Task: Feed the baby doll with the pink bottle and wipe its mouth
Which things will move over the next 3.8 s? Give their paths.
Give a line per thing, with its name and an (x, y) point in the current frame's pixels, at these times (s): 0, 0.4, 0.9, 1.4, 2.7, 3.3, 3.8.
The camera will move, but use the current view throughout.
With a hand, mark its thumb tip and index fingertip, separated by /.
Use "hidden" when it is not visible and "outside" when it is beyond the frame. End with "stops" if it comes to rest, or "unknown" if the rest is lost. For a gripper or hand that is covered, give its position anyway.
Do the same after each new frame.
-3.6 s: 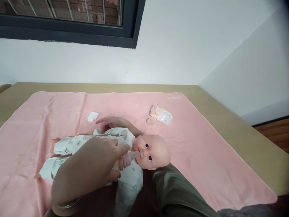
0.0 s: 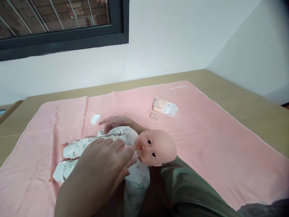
left hand: (123, 161)/(128, 159) (123, 173)/(130, 161) (110, 166)/(130, 160) (111, 163)/(123, 157) (112, 164)/(127, 164) (114, 162)/(127, 163) (116, 161)/(127, 161)

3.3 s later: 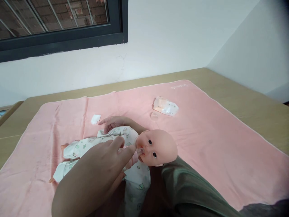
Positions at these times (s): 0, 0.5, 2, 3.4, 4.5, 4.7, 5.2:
left hand: (114, 162)/(127, 164) (116, 161)/(127, 162) (117, 158)/(131, 159) (116, 161)/(129, 153) (114, 163)/(131, 152) (116, 162)/(130, 153) (113, 165)/(130, 160)

